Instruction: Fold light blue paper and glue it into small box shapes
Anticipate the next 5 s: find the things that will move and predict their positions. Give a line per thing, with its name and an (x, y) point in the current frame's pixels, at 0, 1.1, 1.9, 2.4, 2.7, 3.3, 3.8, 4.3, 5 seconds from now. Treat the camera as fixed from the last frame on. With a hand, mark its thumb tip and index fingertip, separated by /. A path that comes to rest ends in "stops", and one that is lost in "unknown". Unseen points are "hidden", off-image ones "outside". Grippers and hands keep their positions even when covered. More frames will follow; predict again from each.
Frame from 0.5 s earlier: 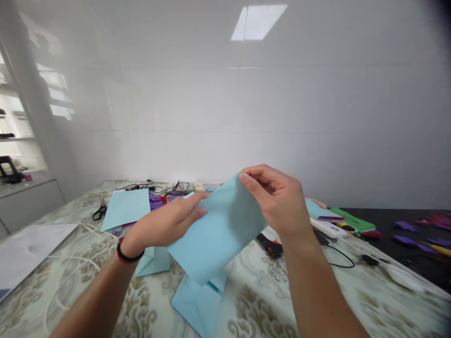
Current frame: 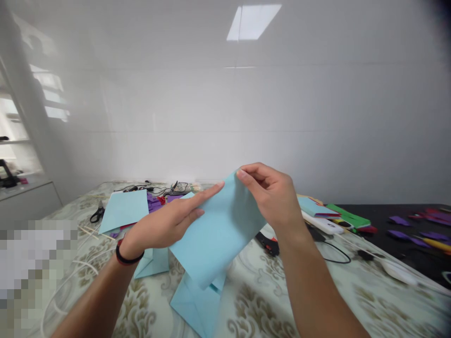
light blue paper sheet: (217, 230) (219, 241) (221, 195) (218, 203) (213, 212) (216, 218) (212, 226) (200, 184) (226, 203)
left hand: (204, 212)/(221, 183) (189, 233)/(212, 202) (185, 190)/(168, 206) (186, 193)/(187, 177) (190, 198)/(199, 180) (190, 204)/(209, 185) (195, 217)/(217, 191) (179, 186)/(181, 156) (200, 192)/(196, 162)
right hand: (237, 171)/(236, 178) (239, 171)/(237, 177) (266, 157)/(265, 160) (260, 160)/(258, 162) (247, 165)/(244, 170) (241, 169)/(240, 175) (231, 174)/(229, 181) (223, 170)/(224, 165) (237, 185)/(233, 180)

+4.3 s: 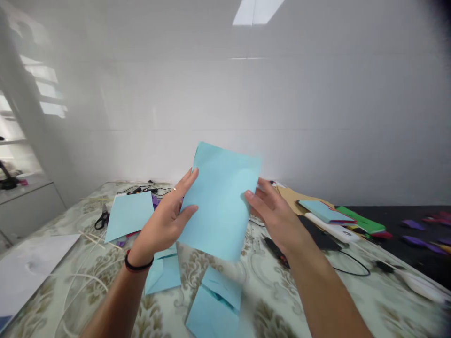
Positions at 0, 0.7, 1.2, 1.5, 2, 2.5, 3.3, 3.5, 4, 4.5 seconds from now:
light blue paper sheet: (219, 201) (251, 224) (263, 232) (253, 247) (223, 263) (206, 245) (217, 314) (218, 314) (222, 316) (222, 315)
folded light blue paper box: (215, 303) (215, 303) (215, 303) (215, 303) (215, 303) (206, 296) (212, 250) stops
left hand: (196, 204)/(197, 169) (221, 212)/(215, 176) (217, 209)/(214, 188) (217, 223)/(218, 193) (197, 247)/(188, 223) (176, 254)/(173, 235) (188, 335)/(190, 309) (191, 327)/(202, 306) outside/(231, 327) outside/(236, 329)
right hand: (247, 187)/(244, 175) (263, 203)/(254, 194) (279, 205)/(266, 191) (262, 218)/(247, 209) (251, 243)/(247, 223) (221, 320)/(206, 304) outside outside outside outside

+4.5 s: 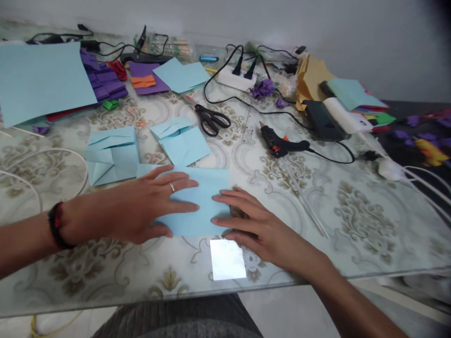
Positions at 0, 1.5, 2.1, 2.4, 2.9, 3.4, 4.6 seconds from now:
left hand: (169, 227)/(198, 211) (178, 236)/(205, 212) (177, 235)/(205, 214) (177, 235)/(205, 215) (175, 234)/(204, 215) (179, 237)/(205, 220) (146, 239)/(172, 215)
right hand: (226, 233)/(212, 225) (239, 245)/(231, 237) (241, 246)/(234, 238) (241, 246)/(234, 238) (243, 246)/(235, 239) (239, 244)/(230, 235) (233, 237)/(223, 235)

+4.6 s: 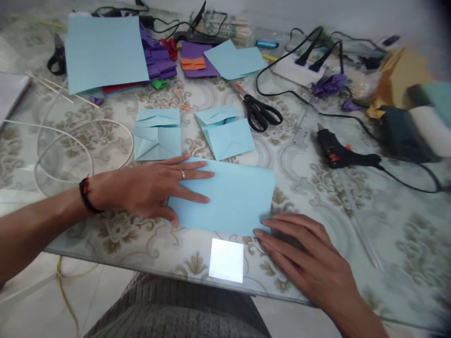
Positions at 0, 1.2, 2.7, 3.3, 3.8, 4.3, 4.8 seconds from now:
left hand: (178, 218)/(207, 202) (186, 213)/(218, 198) (192, 224)/(228, 209) (192, 223)/(228, 210) (192, 224)/(228, 210) (193, 223)/(227, 211) (189, 226)/(225, 213)
right hand: (268, 240)/(258, 234) (279, 239)/(270, 234) (285, 246)/(280, 243) (287, 252)/(274, 249) (283, 250)/(276, 253) (276, 242)/(272, 230) (278, 239)/(271, 235)

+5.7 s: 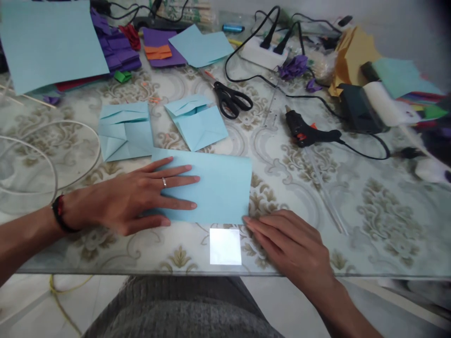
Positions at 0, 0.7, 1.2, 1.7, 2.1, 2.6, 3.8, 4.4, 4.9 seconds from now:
light blue paper sheet: (201, 187) (203, 187) (209, 198) (217, 214) (217, 195) (216, 214) (220, 230) (221, 230) (219, 226)
left hand: (166, 218)/(196, 211) (161, 214)/(193, 208) (146, 228)/(190, 226) (151, 223)/(186, 225) (164, 188)/(174, 148) (166, 180)/(180, 161) (171, 191)/(189, 172) (172, 189)/(187, 170) unknown
right hand: (256, 224)/(243, 221) (248, 223)/(243, 223) (232, 185)/(226, 175) (209, 176)/(201, 157) (238, 168)/(236, 164) (221, 172)/(218, 171) (223, 162)/(230, 179) (224, 162)/(239, 183) (232, 154)/(233, 168)

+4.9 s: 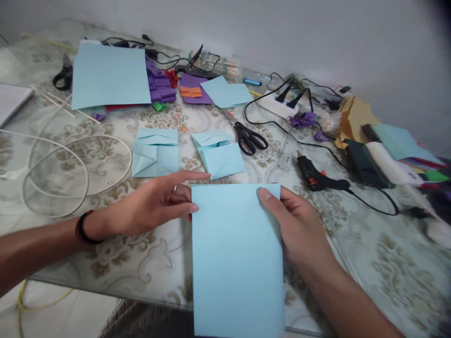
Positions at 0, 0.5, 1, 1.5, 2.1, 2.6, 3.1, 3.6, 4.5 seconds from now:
light blue paper sheet: (237, 260) (177, 269) (202, 213) (205, 236) (205, 238) (196, 241) (208, 245) (211, 235) (214, 234)
right hand: (257, 190)/(253, 202) (225, 219)/(232, 231) (251, 196)/(251, 182) (251, 204)/(240, 197) (249, 204)/(242, 200) (238, 213)/(236, 216) (243, 210)/(248, 214) (248, 202)/(256, 208) (250, 199)/(256, 205)

